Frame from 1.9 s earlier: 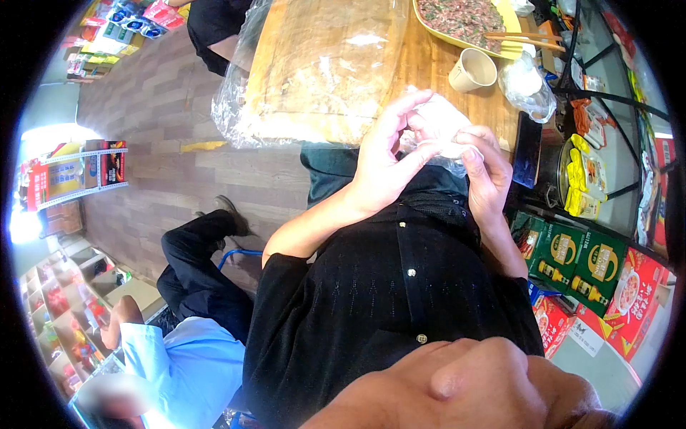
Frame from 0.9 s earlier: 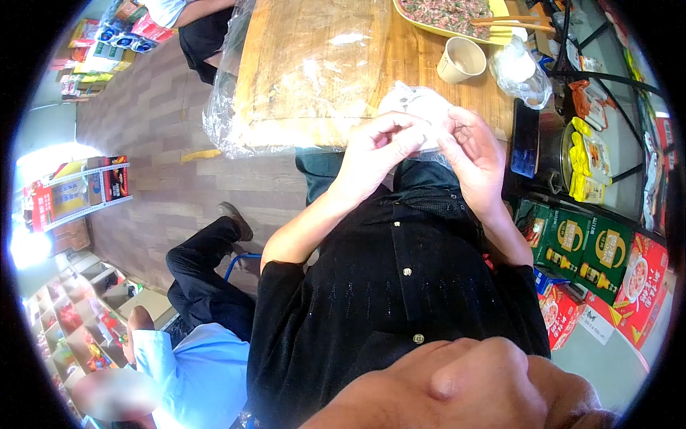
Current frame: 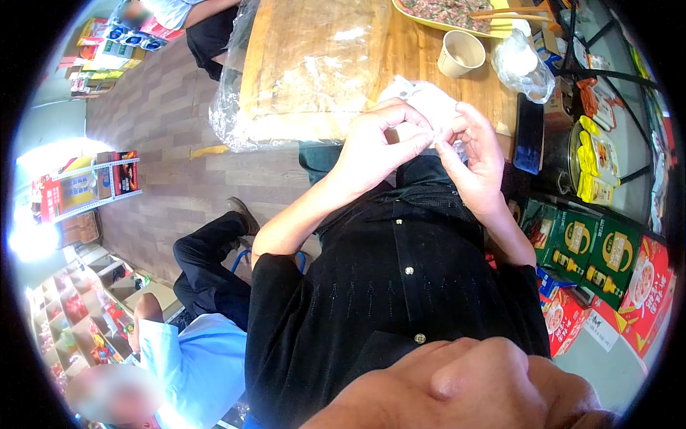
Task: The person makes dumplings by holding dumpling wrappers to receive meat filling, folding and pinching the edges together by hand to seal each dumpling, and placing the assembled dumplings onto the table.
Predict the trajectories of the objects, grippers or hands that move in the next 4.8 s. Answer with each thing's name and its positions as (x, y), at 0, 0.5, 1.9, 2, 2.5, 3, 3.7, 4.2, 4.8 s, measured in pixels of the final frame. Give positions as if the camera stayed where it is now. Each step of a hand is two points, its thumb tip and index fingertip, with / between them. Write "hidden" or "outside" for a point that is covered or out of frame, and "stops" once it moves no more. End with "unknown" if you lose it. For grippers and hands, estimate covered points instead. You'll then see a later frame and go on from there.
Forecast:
pleated white dumpling: (431, 136) (424, 136) (408, 130) (407, 129) (412, 134) (409, 132) (409, 140) (405, 148) (402, 152)
left hand: (425, 139)/(423, 132) (420, 140)/(418, 131) (415, 137)/(413, 127) (414, 137)/(412, 127) (410, 136)/(410, 126) (398, 131)/(398, 115) (400, 136)/(397, 126) (395, 144)/(398, 138) (392, 148)/(393, 140)
right hand: (439, 145)/(452, 104) (433, 147)/(454, 109) (426, 137)/(450, 97) (426, 134)/(452, 96) (423, 142)/(445, 101) (424, 135)/(443, 100) (419, 139)/(438, 102) (411, 146)/(436, 94) (407, 152)/(420, 121)

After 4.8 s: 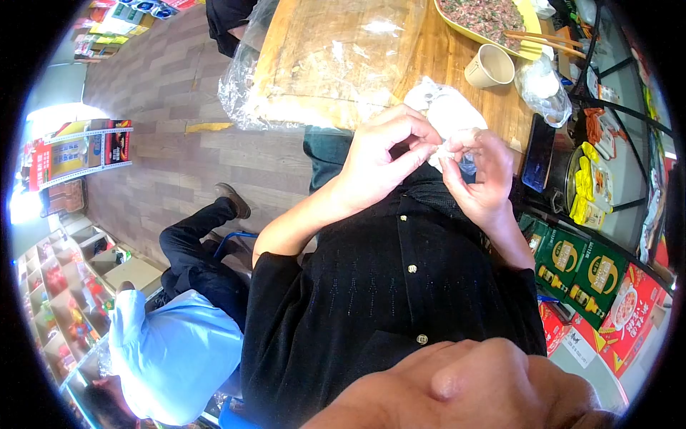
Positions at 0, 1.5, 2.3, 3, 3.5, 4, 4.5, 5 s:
pleated white dumpling: (441, 156) (438, 121) (430, 117) (364, 26) outside outside outside outside
left hand: (429, 150)/(432, 142) (420, 111)/(428, 95) (431, 124)/(436, 103) (362, 24)/(362, 15) outside outside outside outside
right hand: (443, 156)/(468, 129) (445, 133)/(463, 94) (449, 126)/(460, 106) (472, 124)/(473, 108) (476, 110)/(475, 98) (472, 105)/(470, 92) (479, 109)/(476, 98) (485, 115)/(482, 103)

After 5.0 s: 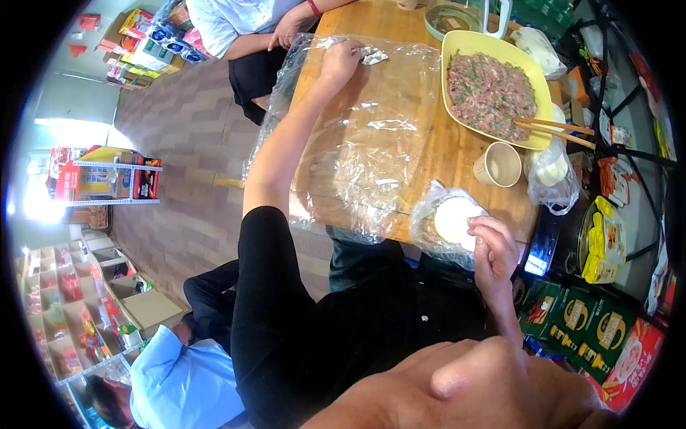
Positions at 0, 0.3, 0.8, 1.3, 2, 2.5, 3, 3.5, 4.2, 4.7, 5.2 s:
round white dumpling wrapper: (458, 220) (458, 220) (458, 220) (475, 229) (476, 227) (469, 239) (467, 252) (471, 260) (471, 257) stops
left hand: (361, 52)/(360, 45) (357, 51)/(357, 44) (438, 201)/(435, 193) (466, 258)/(482, 246) (476, 250)/(478, 244) (475, 257)/(478, 252) (460, 263)/(462, 260) (468, 268)/(462, 266) (472, 279)/(462, 260) (472, 277)/(463, 260) (472, 272)/(463, 257)
right hand: (480, 236)/(477, 228) (483, 239)/(478, 232) (510, 270)/(506, 263) (528, 286)/(526, 281) (508, 271)/(506, 261) (486, 249)/(483, 223) (473, 264)/(478, 237) (472, 289)/(489, 256) (465, 283)/(491, 253) (463, 283)/(491, 251) unknown

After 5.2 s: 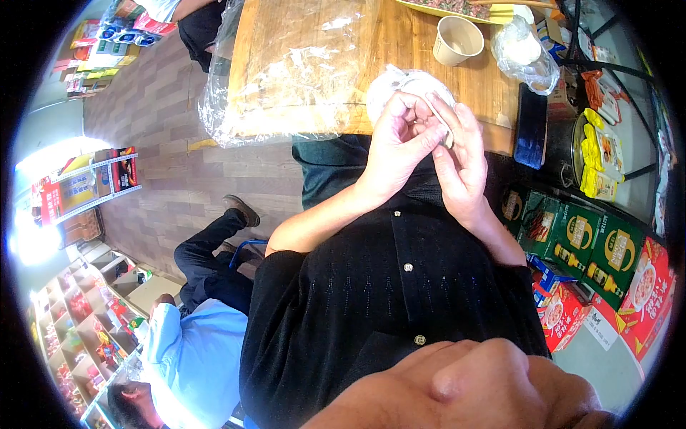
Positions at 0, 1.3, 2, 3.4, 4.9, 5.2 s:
round white dumpling wrapper: (441, 121) (438, 111) (426, 128) (404, 135) (415, 125) (421, 126)
left hand: (444, 132)/(428, 115) (410, 113)/(407, 97) (418, 125)/(425, 116) (403, 119)/(407, 103) (407, 111)/(413, 110) (415, 118)/(418, 112)

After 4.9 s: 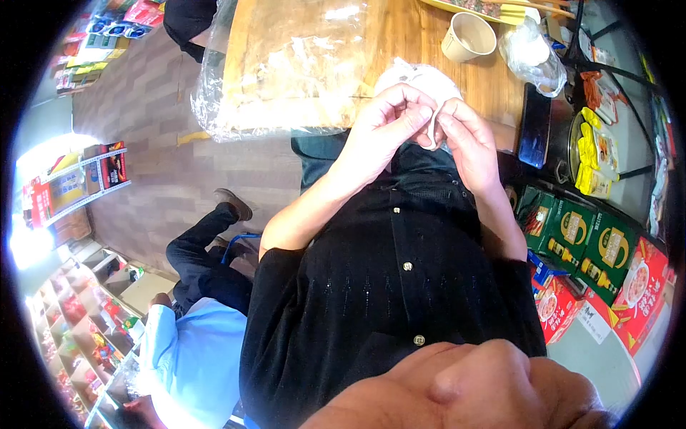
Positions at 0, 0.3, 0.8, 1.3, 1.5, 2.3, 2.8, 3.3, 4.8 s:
round white dumpling wrapper: (433, 124) (440, 127) (449, 132) (459, 135) (464, 138) (480, 149) (486, 142) (471, 150) (436, 111)
left hand: (427, 111)/(432, 109) (436, 119)/(438, 112) (450, 137)/(448, 119) (458, 137)/(456, 124) (464, 140)/(463, 132) (482, 149)/(479, 146) (482, 154)/(483, 131) (458, 149)/(467, 135) (431, 129)/(422, 114)
right hand: (446, 118)/(437, 128) (452, 123)/(440, 128) (456, 130)/(450, 132) (465, 132)/(462, 137) (471, 131)/(464, 142) (487, 143)/(479, 154) (484, 140)/(484, 131) (517, 132)/(510, 111) (434, 120)/(435, 93)

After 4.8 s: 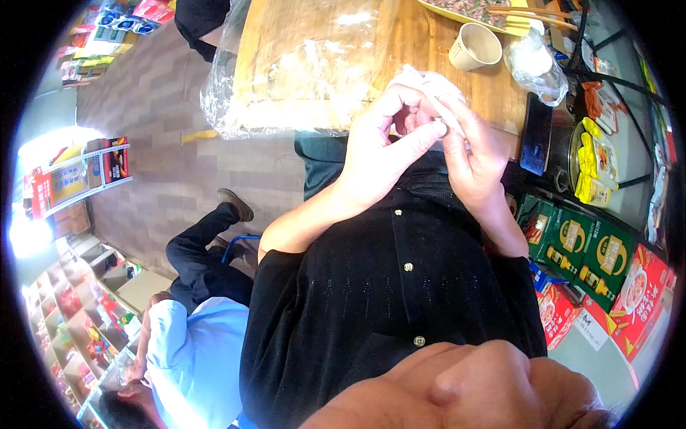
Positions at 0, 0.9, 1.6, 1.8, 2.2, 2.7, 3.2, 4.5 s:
round white dumpling wrapper: (446, 115) (451, 121) (442, 122) (436, 128) (443, 125) (441, 131) (444, 132) (448, 132)
left hand: (441, 132)/(433, 117) (454, 138)/(441, 120) (438, 126)/(430, 119) (433, 125)/(427, 111) (433, 144)/(433, 122) (433, 146)/(434, 128) (440, 147)/(438, 128) (444, 156)/(456, 122)
right hand: (443, 124)/(445, 98) (443, 131)/(448, 96) (432, 136)/(436, 104) (446, 138)/(437, 113) (461, 139)/(437, 131) (457, 141)/(436, 136) (461, 141)/(440, 134) (469, 124)/(451, 118)

